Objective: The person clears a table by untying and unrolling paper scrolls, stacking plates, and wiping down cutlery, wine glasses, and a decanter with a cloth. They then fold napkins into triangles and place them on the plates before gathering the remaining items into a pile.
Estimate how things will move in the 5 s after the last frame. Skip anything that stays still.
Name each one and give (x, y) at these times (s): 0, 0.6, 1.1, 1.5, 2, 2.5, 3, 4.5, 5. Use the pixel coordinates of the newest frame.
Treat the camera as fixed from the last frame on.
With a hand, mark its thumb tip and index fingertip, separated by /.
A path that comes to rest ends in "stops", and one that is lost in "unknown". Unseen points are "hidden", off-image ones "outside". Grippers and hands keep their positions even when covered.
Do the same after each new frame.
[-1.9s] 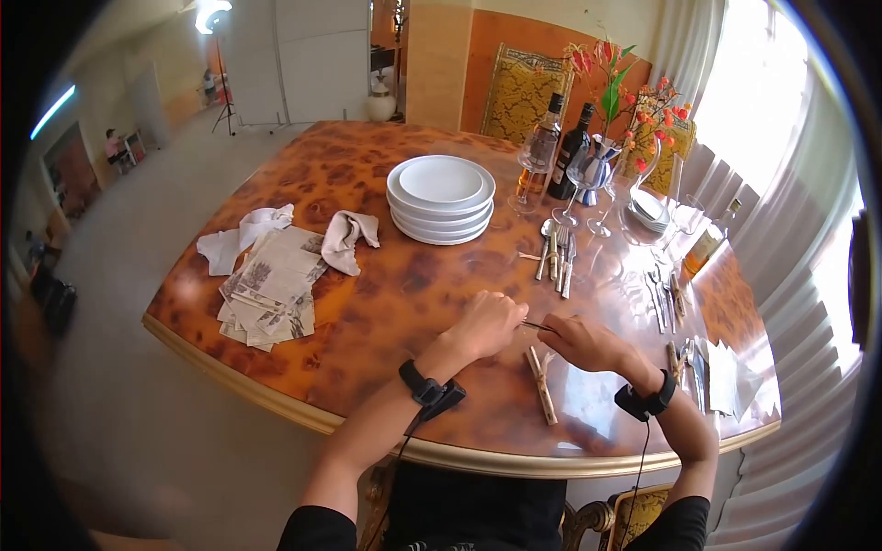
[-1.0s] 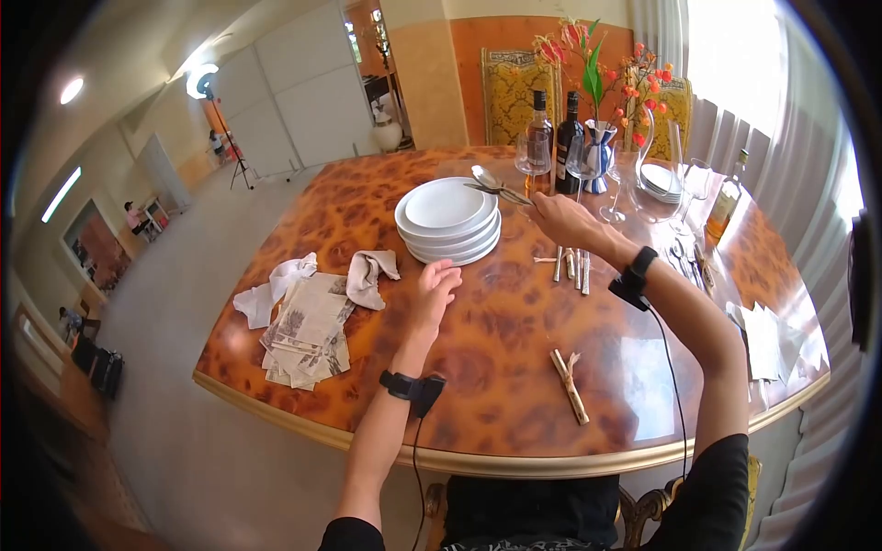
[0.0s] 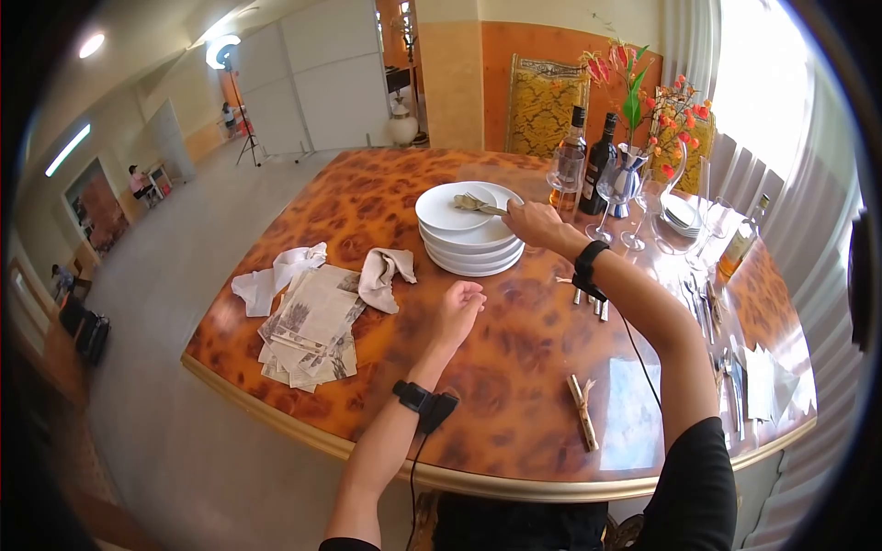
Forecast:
gold cutlery set: (488, 209) (481, 195) (452, 293) (477, 314) stops
paper scroll tied with ribbon: (583, 412) (583, 412) (583, 412) (583, 412) (583, 412) (583, 412) (588, 411) (436, 293) (435, 280)
silver cutlery set with paper scroll: (593, 299) (593, 299) (593, 299) (593, 299) (589, 281) (606, 270) (653, 295) (492, 319) (492, 319)
left hand: (480, 293)/(480, 288) (484, 293)/(485, 292) (505, 306)/(496, 328) (504, 309)/(500, 326) (420, 267)/(427, 281) (471, 285)/(473, 298) (600, 413)/(604, 412) (467, 325)/(465, 316) (458, 333)/(453, 303)
right hand: (507, 217)/(517, 212) (507, 221)/(516, 217) (491, 315)/(492, 303) (583, 292)/(598, 286) (566, 275)/(582, 275) (608, 280)/(606, 274) (661, 302)/(657, 304) (584, 349)/(586, 328) (727, 399)/(746, 391)

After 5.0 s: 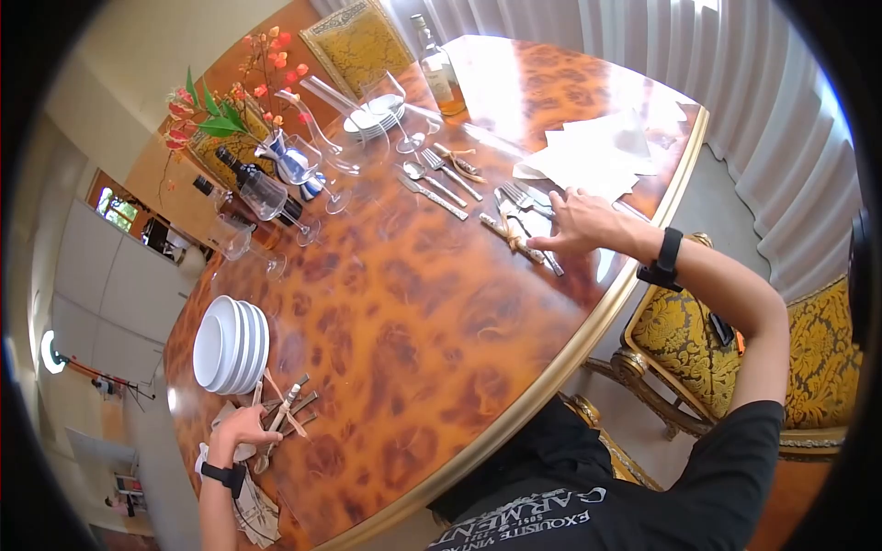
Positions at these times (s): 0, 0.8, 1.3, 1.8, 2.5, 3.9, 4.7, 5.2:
silver cutlery set with paper scroll: (442, 178) (442, 178) (445, 193) (439, 196) (373, 227) (308, 430) (268, 427) hidden
silver cutlery set with paper scroll: (526, 227) (523, 228) (527, 227) (527, 228) (519, 232) (505, 233) (506, 228) (252, 414)
left hand: (277, 437)/(261, 418) (421, 204)/(464, 168) (428, 199)/(458, 173) (435, 194)/(441, 191) (379, 238)/(373, 224) (321, 434)/(315, 432) (259, 446)/(243, 414) (263, 492)/(240, 468)
right hand: (534, 246)/(563, 201) (534, 238)/(536, 234) (544, 240)/(538, 233) (542, 240)/(536, 232) (528, 233)/(529, 223) (524, 233)/(528, 226) (521, 225)/(526, 220) (270, 397)/(266, 390)

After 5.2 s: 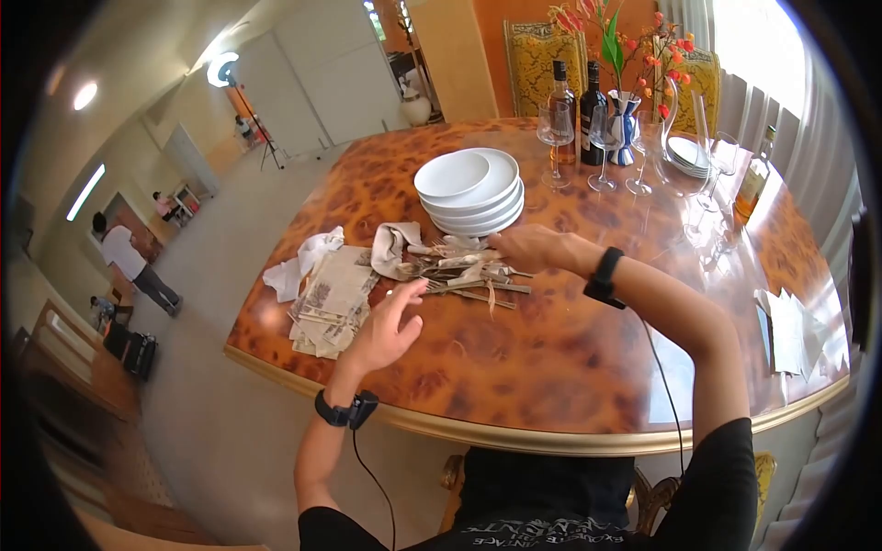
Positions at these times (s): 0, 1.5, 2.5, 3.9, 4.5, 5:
beige waffle cloth: (393, 248) (393, 248) (393, 248) (351, 226) (640, 260) (640, 287)
left hand: (418, 319)/(424, 281) (539, 240)/(543, 245) (546, 259)/(545, 266) (347, 202)/(343, 205) (616, 198)/(622, 204) (642, 254)/(642, 250)
right hand: (503, 258)/(501, 250) (666, 269)/(671, 296) (769, 325)/(780, 317) (723, 334)/(723, 315) (661, 243)/(639, 224) (658, 247)/(651, 246)

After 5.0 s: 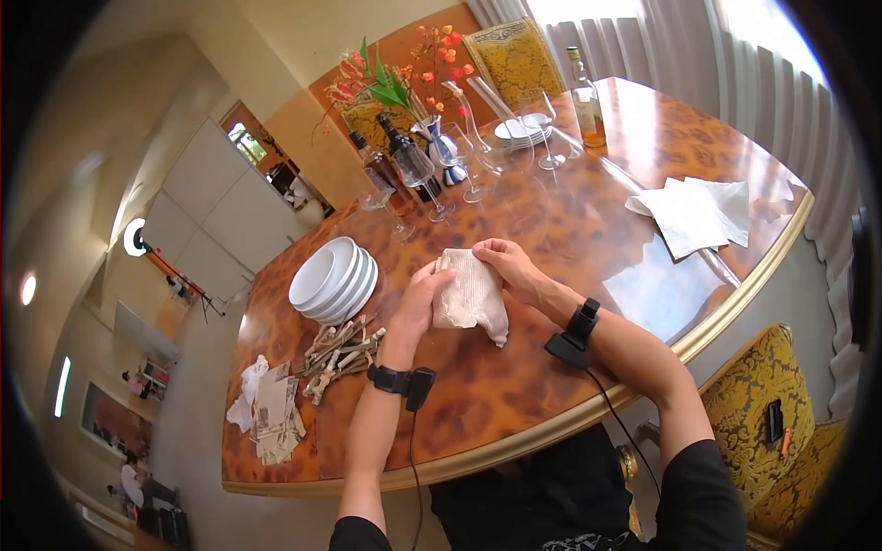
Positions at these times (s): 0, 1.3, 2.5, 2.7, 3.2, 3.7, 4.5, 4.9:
beige waffle cloth: (470, 293) (440, 288) (429, 261) (412, 252) (491, 269) (503, 274) (499, 246) (341, 221)
wide clear wine glass: (378, 200) (378, 200) (378, 200) (378, 200) (378, 200) (377, 199) (364, 196) (379, 248)
left hand: (451, 266)/(459, 260) (424, 254)/(422, 269) (378, 245)/(394, 245) (343, 244)/(357, 236) (488, 244)/(501, 224) (399, 204)/(398, 212) (354, 193)/(386, 193) (349, 236)/(394, 229)
right hand: (476, 246)/(472, 249) (464, 251)/(464, 263) (475, 254)/(467, 255) (480, 264)/(484, 251) (529, 206)/(489, 210) (535, 220)/(515, 212) (531, 195)/(498, 194) (333, 192)/(333, 174)

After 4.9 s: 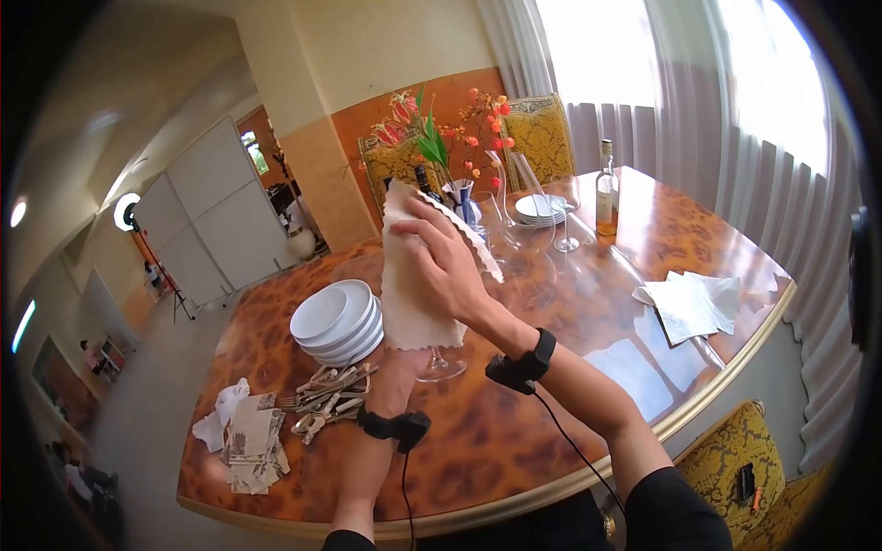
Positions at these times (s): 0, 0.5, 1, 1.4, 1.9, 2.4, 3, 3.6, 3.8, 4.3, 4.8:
beige waffle cloth: (420, 275) (421, 288) (428, 288) (427, 298) (427, 300) (458, 276) (425, 334) (497, 251) (434, 275) (443, 319) (449, 302)
wide clear wine glass: (427, 306) (402, 283) (404, 297) (401, 290) (405, 307) (414, 297) (377, 306) (399, 325) (395, 315) (402, 328) (394, 310)
left hand: (394, 286)/(440, 289) (390, 307)/(413, 289) (366, 304)/(393, 277) (447, 310)/(388, 267) (389, 284)/(429, 283) (432, 310)/(414, 273) (387, 291)/(384, 283) (381, 281)/(413, 322) (368, 276)/(404, 310) (381, 286)/(409, 322) (426, 327)/(381, 263)
right hand: (410, 243)/(405, 223) (439, 256)/(433, 244) (456, 264)/(428, 276) (434, 282)/(410, 277) (442, 283)/(429, 258) (463, 244)/(460, 260) (426, 288)/(421, 296) (492, 215)/(489, 228) (428, 279)/(427, 276) (443, 356)/(426, 333) (437, 338)/(427, 305)

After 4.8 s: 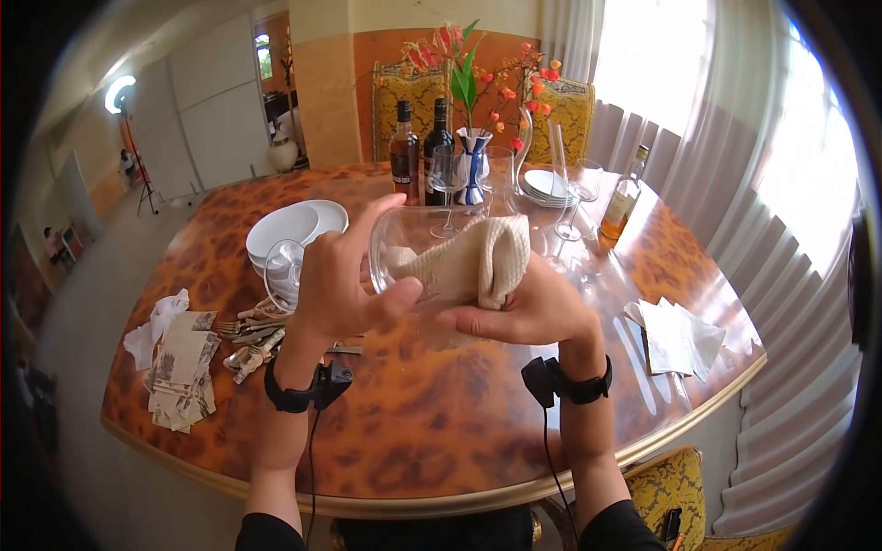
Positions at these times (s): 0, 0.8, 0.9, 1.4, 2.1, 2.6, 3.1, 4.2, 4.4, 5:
beige waffle cloth: (475, 264) (481, 260) (491, 252) (522, 276) (518, 239) (499, 180) (483, 218) (508, 227) (502, 229) (502, 234)
wide clear wine glass: (400, 256) (403, 258) (415, 241) (444, 286) (437, 251) (416, 235) (405, 240) (424, 257) (424, 242) (411, 252)
left hand: (433, 289)/(390, 185) (379, 228)/(390, 199) (445, 290)/(395, 175) (428, 296)/(433, 232) (442, 268)/(417, 203) (355, 211)/(443, 233) (333, 219)/(429, 214) (389, 272)/(412, 195) (374, 242)/(384, 192) (439, 287)/(376, 188)
right hand: (447, 310)/(442, 260) (442, 311)/(439, 273) (461, 257)/(459, 225) (489, 321)/(486, 273) (500, 233)/(491, 224) (451, 273)/(446, 252) (423, 265)/(414, 262) (497, 238)/(453, 225) (457, 253)/(442, 239) (461, 259)/(441, 247)

